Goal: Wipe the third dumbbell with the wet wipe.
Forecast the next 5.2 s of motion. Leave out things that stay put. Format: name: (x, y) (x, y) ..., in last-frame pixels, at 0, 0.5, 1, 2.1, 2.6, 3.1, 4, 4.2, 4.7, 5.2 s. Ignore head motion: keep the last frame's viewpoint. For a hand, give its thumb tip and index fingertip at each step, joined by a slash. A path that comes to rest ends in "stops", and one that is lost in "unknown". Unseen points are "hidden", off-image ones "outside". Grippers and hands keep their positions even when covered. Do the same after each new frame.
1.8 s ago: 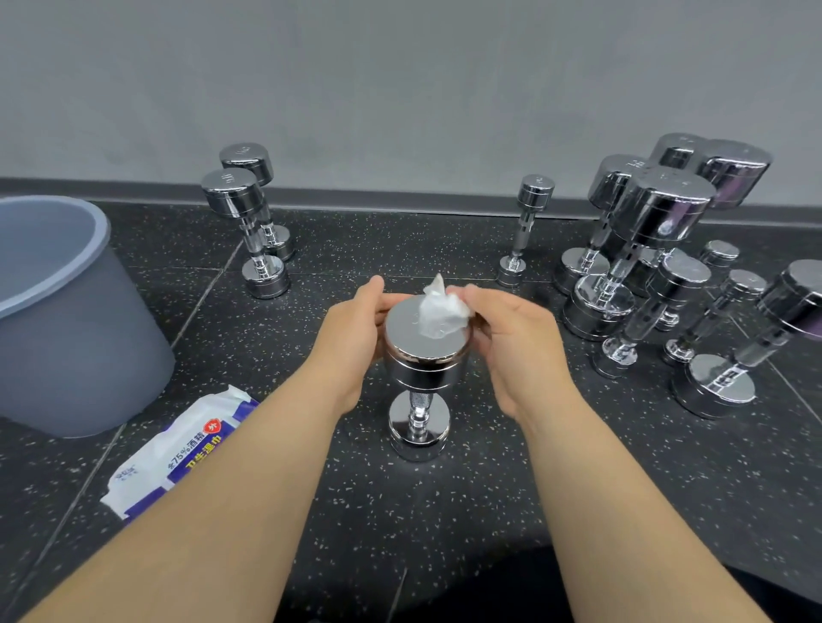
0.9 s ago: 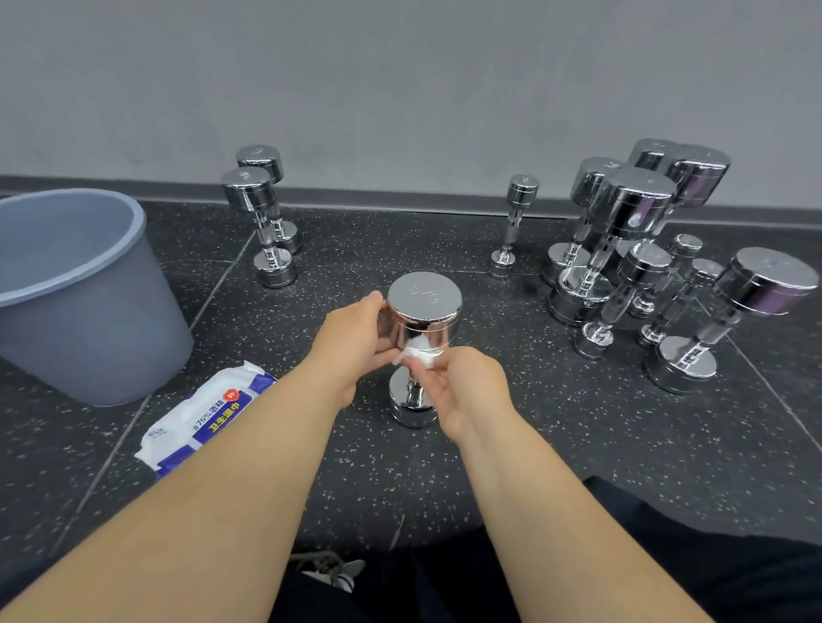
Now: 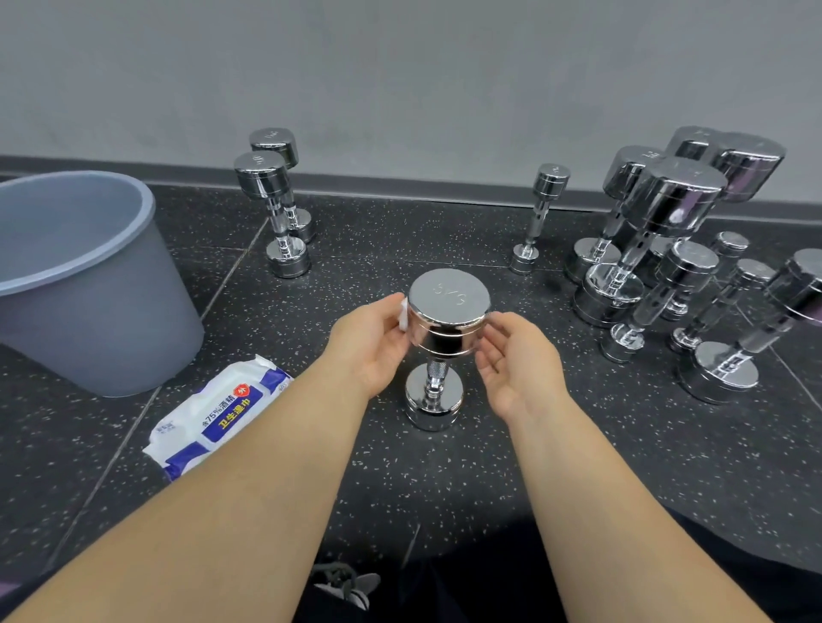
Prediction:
5 kg chrome dumbbell: (441, 356) (440, 353) (443, 358) (441, 359) (442, 360) (465, 349) (472, 357) (471, 356) (453, 332) (447, 322)
white wet wipe: (405, 315) (444, 335) (486, 356) (472, 367) (484, 347) (519, 344) (489, 344) (464, 361) (446, 325) (433, 312)
left hand: (412, 312)/(419, 304) (418, 285)/(426, 265) (410, 291)/(424, 287) (410, 304)/(421, 310) (427, 285)/(432, 310) (450, 335)/(482, 303) (457, 380)/(443, 368) (450, 401)/(436, 338) (415, 328)/(405, 313) (408, 316)/(400, 311)
right hand: (485, 320)/(482, 316) (491, 276)/(452, 290) (476, 348)/(476, 341) (477, 363)/(468, 349) (485, 300)/(463, 313) (499, 284)/(500, 303) (499, 354)/(489, 344) (480, 370)/(464, 354) (464, 342)/(446, 330) (435, 344)/(411, 309)

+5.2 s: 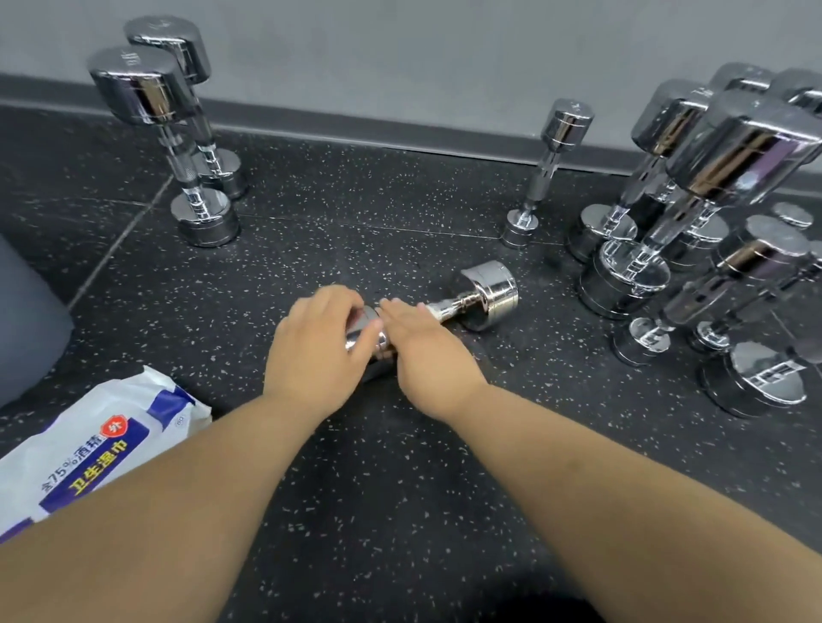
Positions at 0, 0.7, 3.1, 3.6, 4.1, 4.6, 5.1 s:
5 kg chrome dumbbell: (425, 317) (397, 276) (392, 261) (406, 282) (420, 297) (447, 353) (452, 401)
white wet wipe: (406, 301) (383, 277) hidden (375, 306) (393, 326) (453, 411) (500, 493)
left hand: (371, 312)/(360, 302) (328, 263)/(316, 252) (337, 241)/(351, 238) (344, 341)/(331, 262) (331, 345)/(371, 298) (402, 456)/(410, 382) (463, 520)/(434, 446)
right hand: (409, 347)/(376, 297) (420, 312)/(397, 247) unknown

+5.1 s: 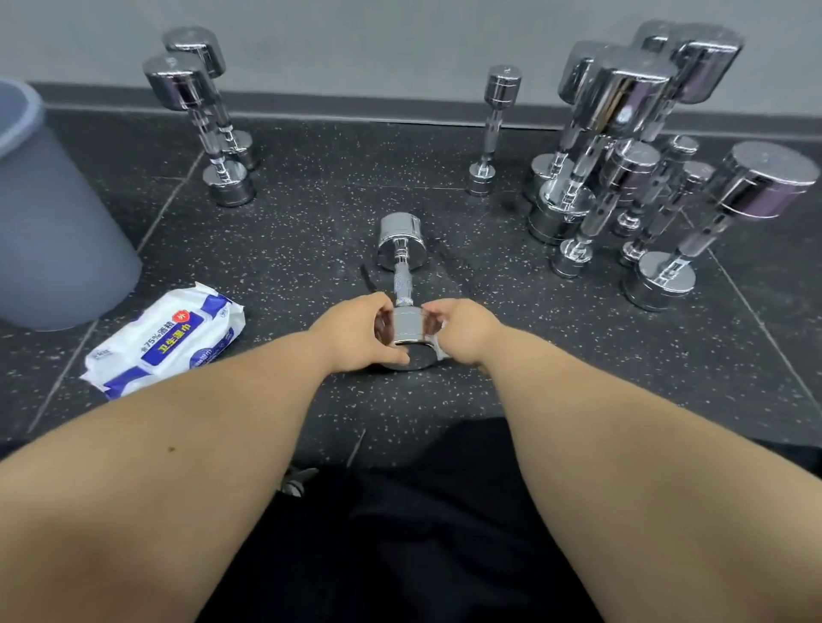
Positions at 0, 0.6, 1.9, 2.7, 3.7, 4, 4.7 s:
5 kg chrome dumbbell: (405, 285) (401, 258) (374, 271) (378, 269) (390, 274) stops
white wet wipe: (441, 347) (432, 326) (359, 202) (405, 218) (379, 192) (393, 188) (353, 200)
left hand: (413, 361)/(395, 319) (421, 299)/(388, 294) (316, 248)/(354, 200) (395, 205)/(410, 206) (360, 185)/(378, 179) (388, 177)/(381, 201) (335, 216)/(354, 232)
right hand: (440, 335)/(417, 311) (415, 324)/(428, 303) (374, 189)/(351, 171) (382, 232)/(447, 139) (347, 284)/(385, 221) (367, 292)/(395, 242) (437, 246)/(411, 214)

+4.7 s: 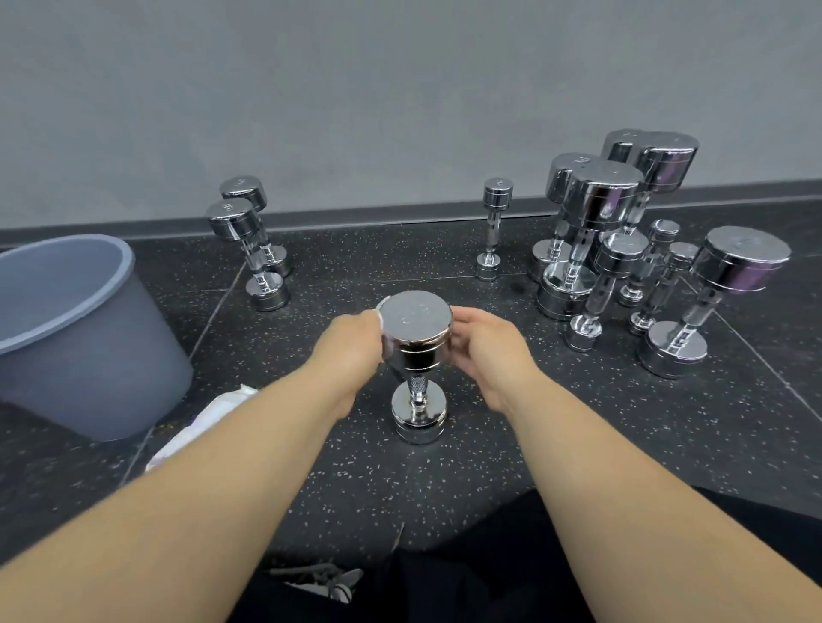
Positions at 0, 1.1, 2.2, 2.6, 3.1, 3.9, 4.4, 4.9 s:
white wet wipe: (383, 312) (418, 360) (408, 362) (400, 334) (367, 337) (413, 381) (442, 375) (386, 309)
left hand: (368, 326)/(385, 339) (371, 348)/(393, 315) (418, 390)/(393, 315) (401, 345)/(387, 305) (380, 356)/(386, 380) (422, 393)/(413, 389) (385, 360)/(397, 343) (369, 325)/(376, 323)
right hand: (457, 343)/(432, 319) (434, 350)/(417, 378) (404, 346)/(440, 359) (413, 335)/(446, 331) (441, 324)/(437, 328) (409, 381)/(410, 376) (451, 359)/(428, 346) (378, 237)/(363, 299)

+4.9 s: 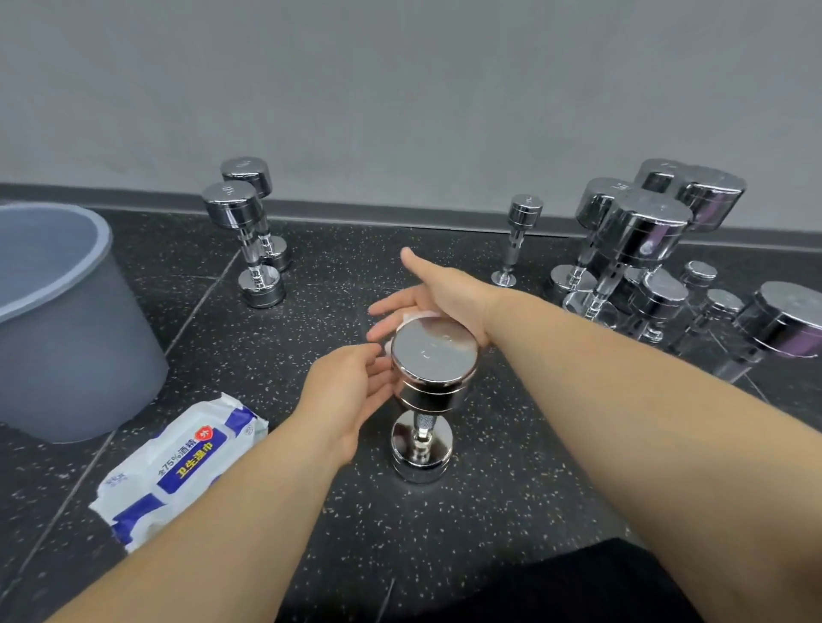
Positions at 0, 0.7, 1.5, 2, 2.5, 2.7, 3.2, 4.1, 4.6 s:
5 kg chrome dumbbell: (428, 407) (426, 406) (428, 413) (427, 416) (426, 413) (427, 408) (427, 406) (459, 368) (310, 289)
white wet wipe: (401, 333) (426, 315) (390, 349) (408, 405) (392, 391) (405, 411) (419, 406) (440, 398) hidden
left hand: (380, 351)/(387, 347) (410, 303)/(430, 323) (396, 345)/(410, 346) (406, 403)/(397, 384) (386, 338)/(416, 357) (397, 333)/(415, 360) (425, 427)/(430, 424) (456, 392)/(447, 382) (314, 301)/(306, 290)
right hand: (401, 251)/(374, 318) (469, 247)/(423, 291) (480, 342)/(445, 357) (456, 348)/(442, 375) (439, 338)/(426, 365) (493, 340)/(436, 389) (403, 413)/(427, 376) (440, 337)/(455, 334) (251, 263)/(299, 232)

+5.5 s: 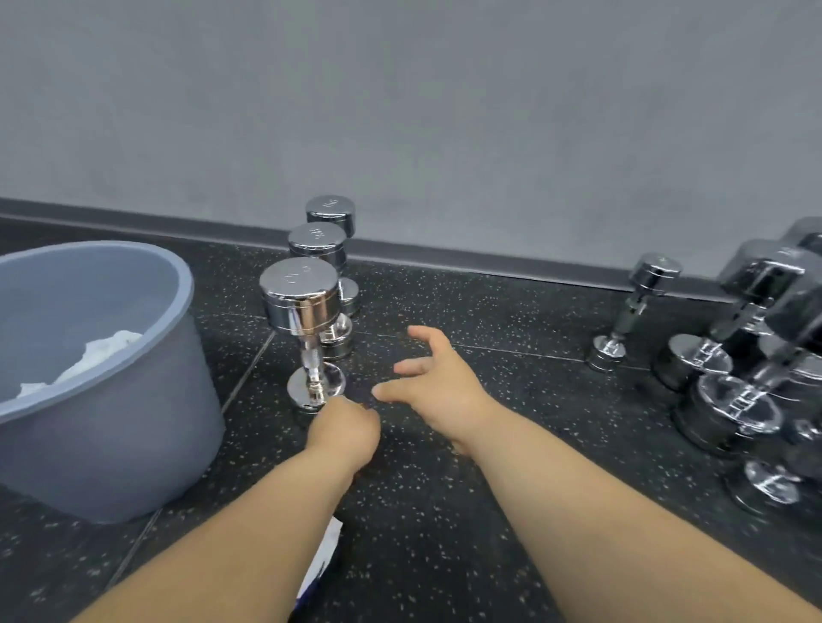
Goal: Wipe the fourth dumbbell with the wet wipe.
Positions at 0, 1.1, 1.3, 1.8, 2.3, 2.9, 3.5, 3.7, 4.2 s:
small chrome dumbbell: (803, 456) (793, 446) (711, 452) (553, 517) (556, 511) (553, 507) (549, 503) (551, 505) (546, 496)
white wet wipe: hidden (814, 438) (722, 451) (525, 525) (640, 475) (632, 465) (624, 456) (622, 454) (591, 471)
left hand: (369, 410)/(369, 425) outside (742, 399)/(747, 438) (551, 455)/(547, 504) (625, 470)/(648, 460) (656, 480)/(619, 415) (678, 489)/(647, 477) (610, 455)/(629, 471) (595, 506)/(585, 406)
right hand: (371, 393)/(399, 330) outside/(803, 418) (776, 375)/(714, 432) (573, 504)/(548, 517) (584, 521)/(603, 544) (570, 512)/(573, 537) (562, 509)/(544, 512) (552, 526)/(564, 552) (555, 501)/(541, 480)

